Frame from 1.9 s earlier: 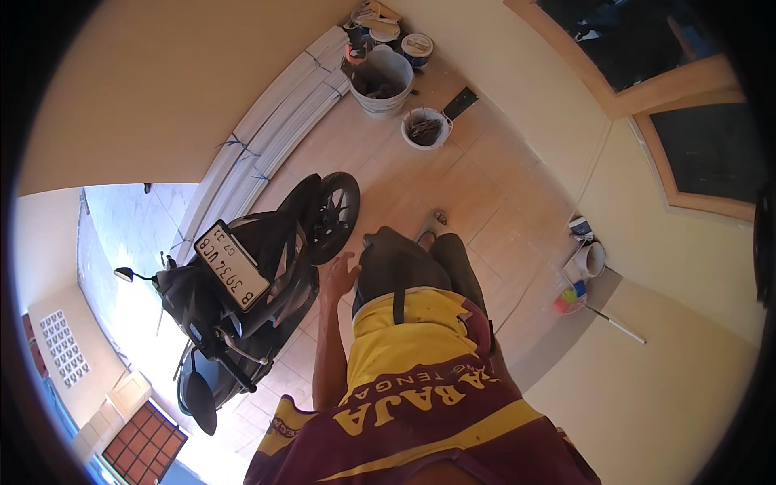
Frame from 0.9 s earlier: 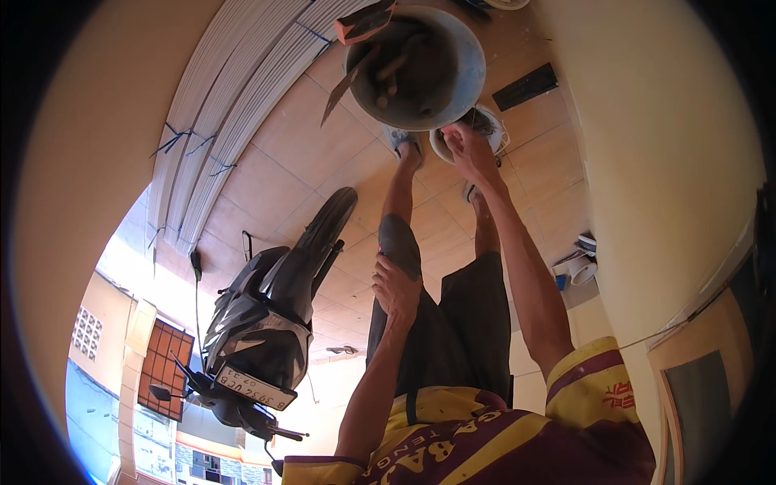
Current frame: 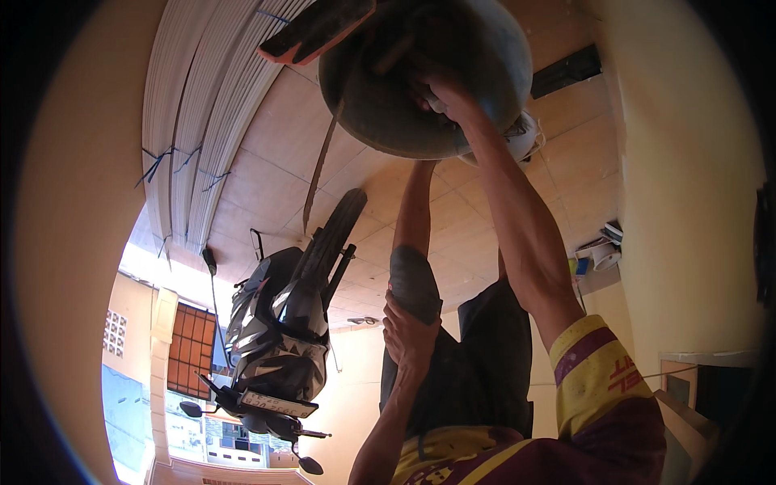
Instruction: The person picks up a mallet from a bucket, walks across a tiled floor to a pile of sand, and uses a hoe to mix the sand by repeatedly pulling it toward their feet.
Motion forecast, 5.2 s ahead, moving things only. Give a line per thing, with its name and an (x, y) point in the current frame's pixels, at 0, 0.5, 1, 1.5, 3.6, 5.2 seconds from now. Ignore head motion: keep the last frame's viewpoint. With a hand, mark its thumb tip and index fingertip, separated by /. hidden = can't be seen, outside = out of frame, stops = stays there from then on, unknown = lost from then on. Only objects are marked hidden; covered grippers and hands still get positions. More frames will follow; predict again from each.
wooden-handled mallet: (410, 65) (440, 84) (460, 115) (442, 102) (389, 409) (260, 382)
left hand: (437, 315)/(387, 292) (438, 315)/(390, 289) (441, 308)/(392, 291) (442, 307)/(393, 290) (389, 411)/(389, 402) (294, 369)/(297, 366)
right hand: (416, 75)/(410, 78) (453, 93)/(449, 98) (484, 126)/(475, 130) (462, 114)/(453, 120) (395, 417)/(393, 410) (264, 388)/(263, 387)

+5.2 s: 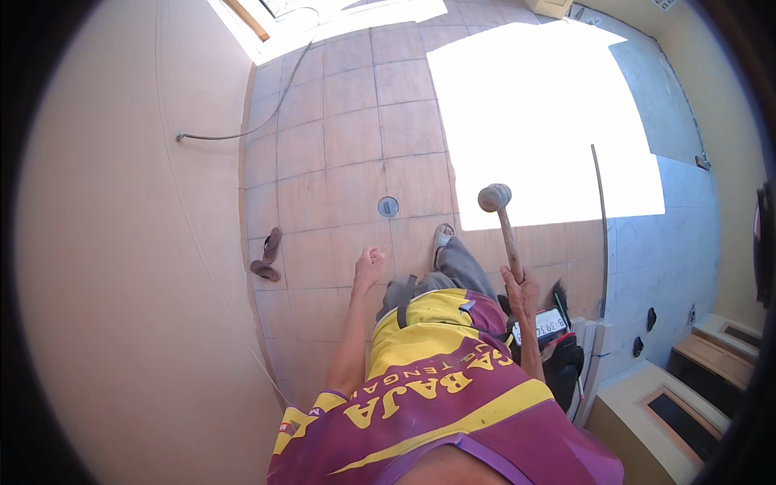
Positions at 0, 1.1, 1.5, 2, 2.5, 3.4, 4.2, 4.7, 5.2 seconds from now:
wooden-handled mallet: (503, 223) outside outside hidden hidden hidden outside (168, 34) (130, 81)
left hand: (380, 256)/(371, 250) (333, 11)/(330, 16) (344, 34)/(346, 39) outside outside outside (206, 18)/(205, 22) (186, 43)/(186, 46) (174, 53)/(176, 55)
right hand: (505, 265)/(510, 275) (448, 49)/(449, 55) outside outside outside outside outside (192, 20)/(193, 18) (133, 75)/(136, 74)

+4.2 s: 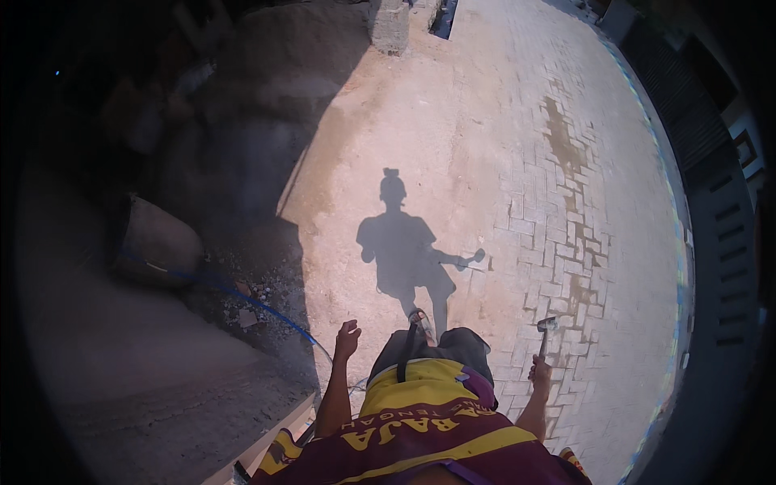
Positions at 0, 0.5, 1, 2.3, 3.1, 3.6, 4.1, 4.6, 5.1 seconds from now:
wooden-handled mallet: (544, 338) (474, 171) (398, 56) outside (238, 1) (232, 2) outside hidden hidden
left hand: (358, 331)/(353, 324) (322, 256)/(317, 252) (329, 212)/(329, 215) (251, 68)/(251, 74) (178, 76)/(178, 82) (180, 76)/(181, 81) (166, 81)/(166, 86) (170, 61)/(169, 64) (180, 42)/(180, 45)
right hand: (534, 357)/(533, 363) (474, 262)/(477, 267) (402, 63)/(407, 71) outside (240, 0)/(239, 2) (233, 2)/(233, 3) outside (231, 9)/(235, 9) (246, 0)/outside

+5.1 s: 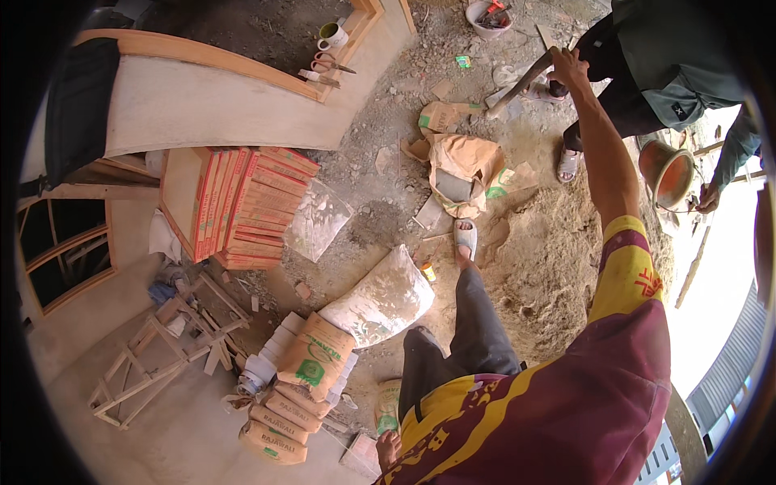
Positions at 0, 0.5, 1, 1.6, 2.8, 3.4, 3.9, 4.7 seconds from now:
long-handled hoe: (520, 85) (510, 97) (503, 120) (448, 309) (495, 386) (549, 400) (592, 416) (600, 390)
left hand: (392, 430)/(392, 428) (393, 416)/(394, 413) (394, 410)/(391, 403) (417, 331)/(425, 326) (521, 433)/(516, 438) (557, 446)/(554, 448) (589, 472)/(586, 471) (588, 451)/(583, 450)
right hand: (554, 76)/(551, 43) (559, 74)/(553, 68) (552, 133)/(551, 128) (462, 440)/(471, 427) outside (508, 482)/(506, 482) outside/(550, 484) (586, 437)/(588, 434)

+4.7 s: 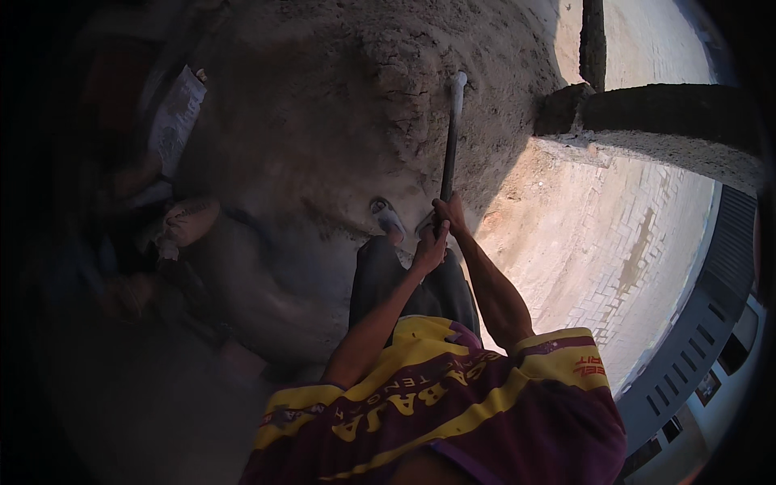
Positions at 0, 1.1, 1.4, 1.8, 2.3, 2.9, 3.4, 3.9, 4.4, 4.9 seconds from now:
long-handled hoe: (452, 145) (407, 277) (458, 195) (515, 115) (428, 188) (426, 229) (505, 124) (444, 179) (440, 181) (437, 190)
left hand: (445, 224)/(441, 237) (413, 378)/(401, 373) (437, 305)/(423, 295) (467, 199)/(458, 187) (400, 257)/(389, 246) (415, 345)/(400, 338) (477, 201)/(466, 192) (440, 237)/(427, 236) (347, 222)/(347, 227) (288, 162)/(290, 164)
right hand: (430, 201)/(439, 201) (396, 297)/(403, 287) (442, 208)/(451, 204) (509, 100)/(513, 105) (422, 180)/(426, 184) (410, 261)/(417, 256) (503, 115)/(506, 122) (438, 171)/(440, 178) (425, 212)/(425, 217) (426, 229)/(429, 228)

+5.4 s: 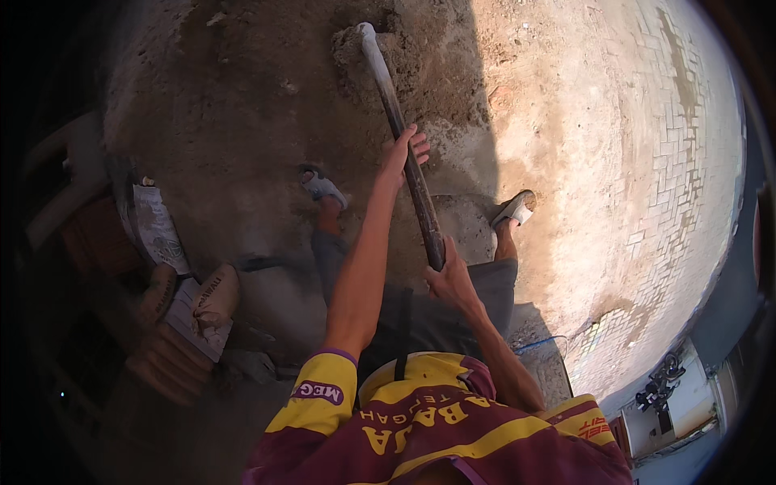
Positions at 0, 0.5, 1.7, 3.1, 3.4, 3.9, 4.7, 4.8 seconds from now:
long-handled hoe: (398, 131) (428, 128) (385, 114) (365, 25) (410, 169) (409, 86) (430, 231) (428, 255)
left hand: (409, 127)/(414, 136) (464, 161)/(462, 168) (423, 131)/(419, 136) (386, 33)/(382, 42) (436, 203)/(435, 212) (451, 153)/(444, 153) (445, 233)/(441, 242) (444, 256)/(439, 268)
right hand: (427, 270)/(439, 249) (476, 313)/(490, 289) (440, 275)/(452, 249) (377, 124)/(384, 117) (440, 295)/(449, 276) (445, 248)/(456, 231) (456, 345)/(465, 328) (462, 365)/(471, 346)

